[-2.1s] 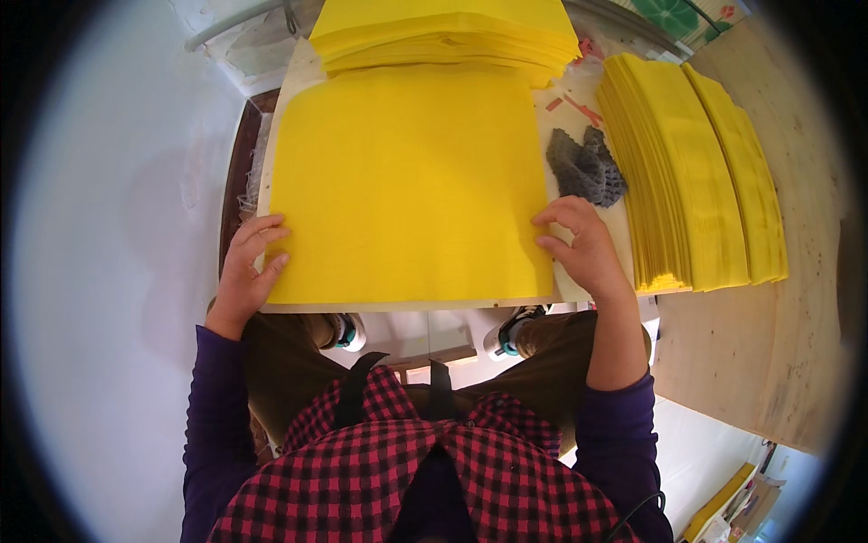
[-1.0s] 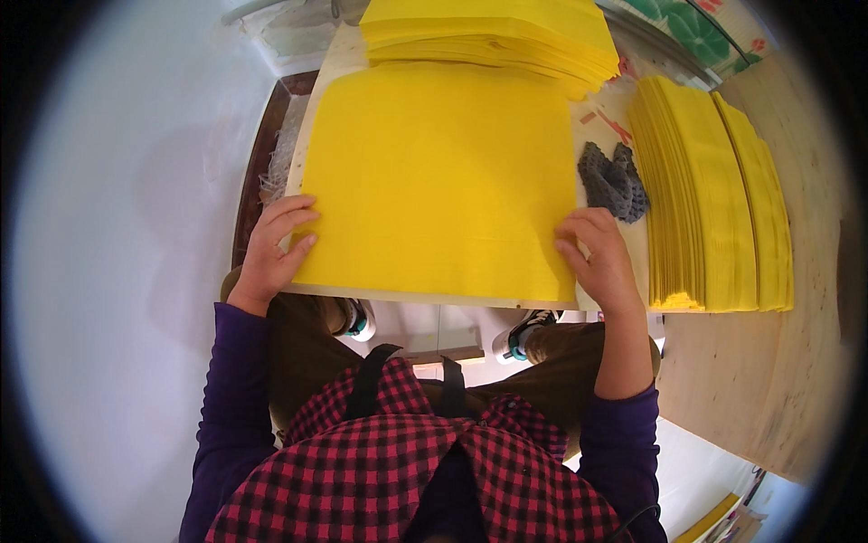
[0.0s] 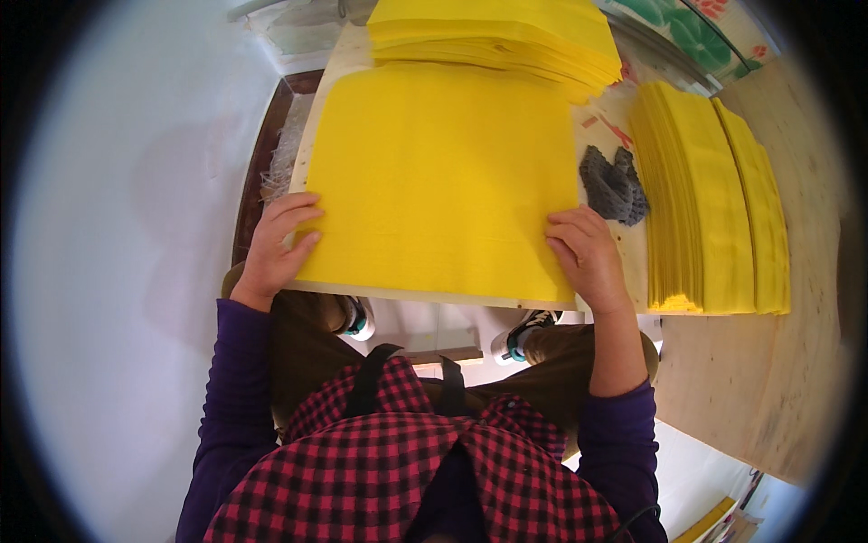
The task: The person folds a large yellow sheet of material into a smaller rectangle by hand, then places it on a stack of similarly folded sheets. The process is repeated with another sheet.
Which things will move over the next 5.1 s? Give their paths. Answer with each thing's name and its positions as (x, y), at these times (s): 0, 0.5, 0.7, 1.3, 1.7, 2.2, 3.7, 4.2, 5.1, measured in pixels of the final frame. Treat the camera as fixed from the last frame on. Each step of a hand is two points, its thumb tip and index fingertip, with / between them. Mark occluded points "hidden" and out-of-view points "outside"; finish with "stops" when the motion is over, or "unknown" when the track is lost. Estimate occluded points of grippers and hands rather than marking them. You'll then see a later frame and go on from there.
bunch of large yellow sheets: (442, 179) (439, 181) (439, 182) (439, 185) (442, 185) (455, 184) (439, 186) (474, 186) (493, 183)
left hand: (313, 235)/(317, 214) (313, 237)/(318, 215) (313, 238)/(316, 217) (312, 240)/(316, 223) (312, 239)/(316, 223) (311, 241)/(314, 223) (308, 217)/(308, 180) (406, 251)/(427, 210) (523, 281)/(546, 239)
right hand: (554, 242)/(556, 232) (553, 246)/(554, 234) (552, 247)/(554, 239) (552, 253)/(553, 249) (576, 236)/(577, 228) (578, 270)/(580, 255) (574, 233)/(576, 206) (566, 277)/(578, 238) (549, 296)/(562, 237)

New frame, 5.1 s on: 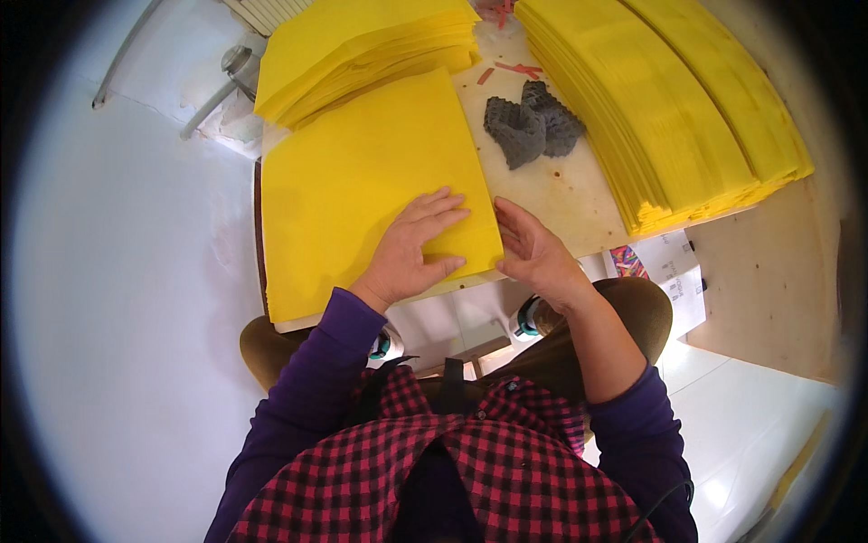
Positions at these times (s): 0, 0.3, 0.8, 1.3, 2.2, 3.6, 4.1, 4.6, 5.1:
left hand: (460, 262)/(466, 212) (460, 263)/(467, 214) (464, 270)/(469, 214) (449, 246)/(453, 225) (447, 239)/(451, 229) (451, 252)/(460, 222) (449, 245)/(460, 220) stops
right hand: (499, 265)/(496, 201) (498, 261)/(494, 201) (487, 240)/(493, 196) (499, 210)/(505, 188) (539, 172)/(544, 163) (481, 228)/(502, 205) (495, 222)/(496, 217) (497, 230)/(500, 231) (491, 231)/(493, 229)

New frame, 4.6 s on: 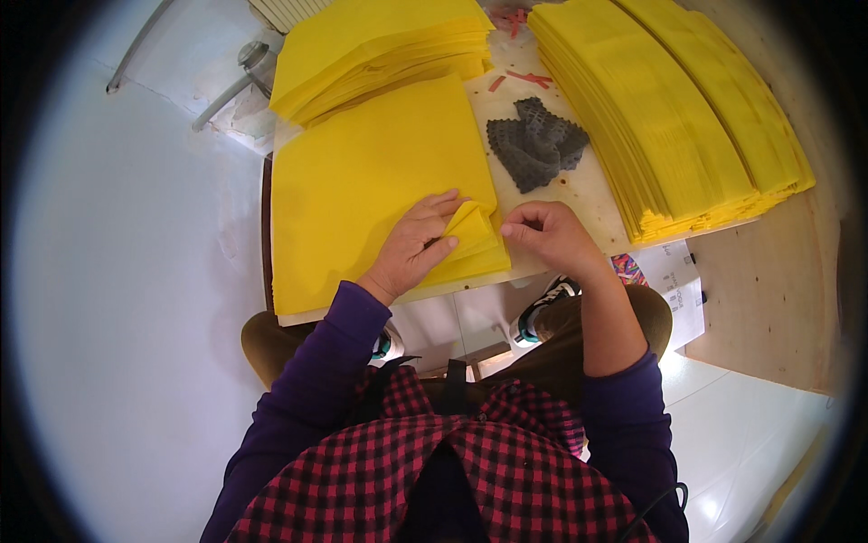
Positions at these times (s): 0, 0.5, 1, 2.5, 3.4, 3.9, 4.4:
left hand: (457, 242)/(467, 224) (454, 240)/(468, 221) (453, 242)/(467, 223) (452, 240)/(443, 239) (456, 251)/(468, 223) (455, 264)/(470, 218) (451, 258)/(473, 214)
right hand: (503, 233)/(506, 234) (498, 234)/(500, 233) (491, 242)/(480, 225) (524, 215)/(525, 205) (491, 238)/(498, 236) (481, 229)/(489, 228) (497, 229)/(492, 203)

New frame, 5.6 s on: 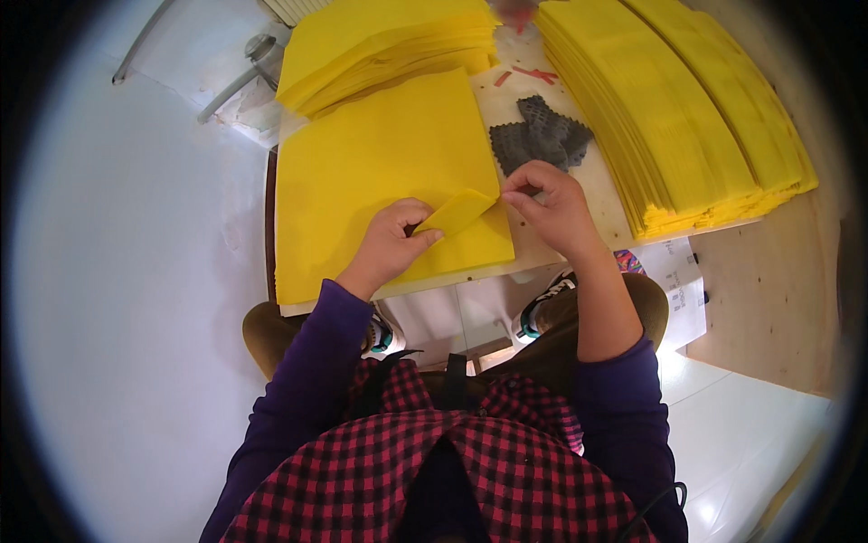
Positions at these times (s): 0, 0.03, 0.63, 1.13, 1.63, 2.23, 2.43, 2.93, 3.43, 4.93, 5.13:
bunch of large yellow sheets: (387, 179) (386, 179) (380, 182) (379, 187) (368, 192) (360, 191) (358, 192) (358, 185) (362, 183) (370, 176) (371, 175)
left hand: (437, 237)/(433, 227) (437, 236)/(432, 227) (439, 248)/(448, 226) (298, 290)/(302, 256) (292, 279)/(287, 256) (296, 270)/(296, 256) (297, 272)/(298, 258) (291, 271)/(295, 259) (287, 254)/(295, 255) (294, 245)/(294, 252) (296, 244)/(295, 253)
right hand: (505, 201)/(507, 191) (510, 202)/(512, 193) (494, 222)/(481, 209) (497, 229)/(490, 213) (507, 227)/(498, 215) (510, 222)/(497, 208) (506, 219)/(491, 195) (512, 214)/(505, 206) (502, 186)/(504, 182) (501, 169)/(509, 175) (501, 166)/(506, 172)

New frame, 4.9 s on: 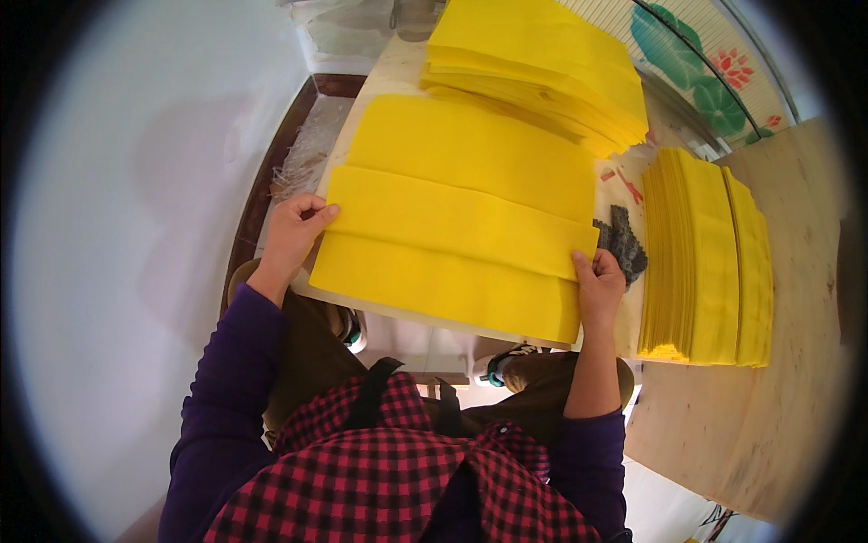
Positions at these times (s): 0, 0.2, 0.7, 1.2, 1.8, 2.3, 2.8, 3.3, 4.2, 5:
left hand: (336, 209)/(329, 216) (336, 209)/(329, 217) (334, 209)/(328, 215) (343, 211)/(333, 212) (344, 209)/(335, 208) (343, 207)/(335, 205) (551, 272)/(547, 233) (398, 214)/(374, 171) (392, 212)/(368, 168) (399, 231)/(382, 186)
right hand: (576, 253)/(578, 260) (577, 251)/(577, 257) (573, 257)/(594, 241) (577, 258)/(599, 241) (388, 218)/(430, 172) (534, 243)/(578, 219) (533, 242)/(574, 215) unknown

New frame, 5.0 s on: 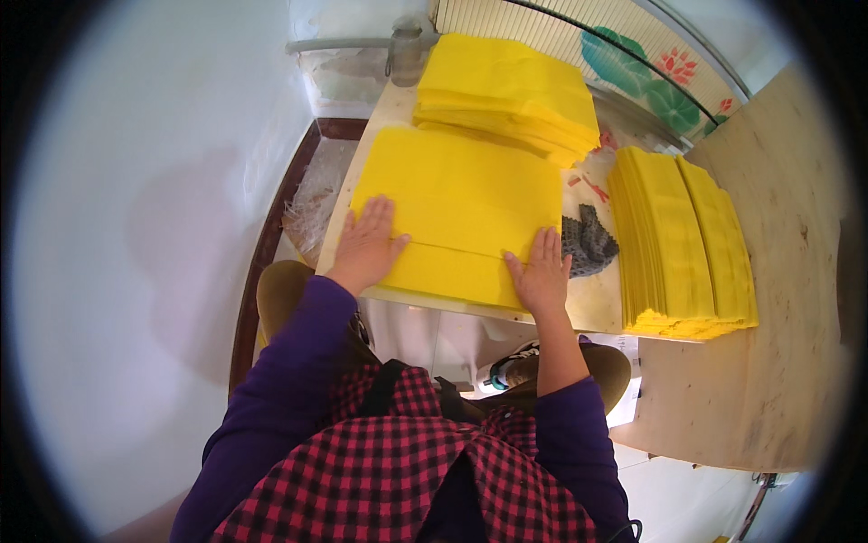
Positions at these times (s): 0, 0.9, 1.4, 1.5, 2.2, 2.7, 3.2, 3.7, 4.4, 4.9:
bunch of large yellow sheets: (461, 194) (462, 196) (458, 196) (458, 194) (454, 193) (457, 198) (459, 195) (455, 217) stops
left hand: (403, 237)/(388, 203) (374, 241)/(359, 209) (341, 235)/(355, 237) (340, 230)/(356, 233) (351, 191)/(357, 191) (383, 154)/(385, 152) (380, 162)/(383, 157) (368, 178)/(373, 174) (364, 183)/(372, 179) (351, 176)/(367, 169)
right hand: (508, 255)/(546, 231) (539, 285)/(564, 260) (573, 264)/(555, 272) (569, 256)/(554, 266) (566, 245)/(557, 256) (559, 198)/(556, 204) (559, 198)/(561, 195) (563, 221)/(563, 216) (559, 238)/(561, 234) (559, 238)/(561, 235)

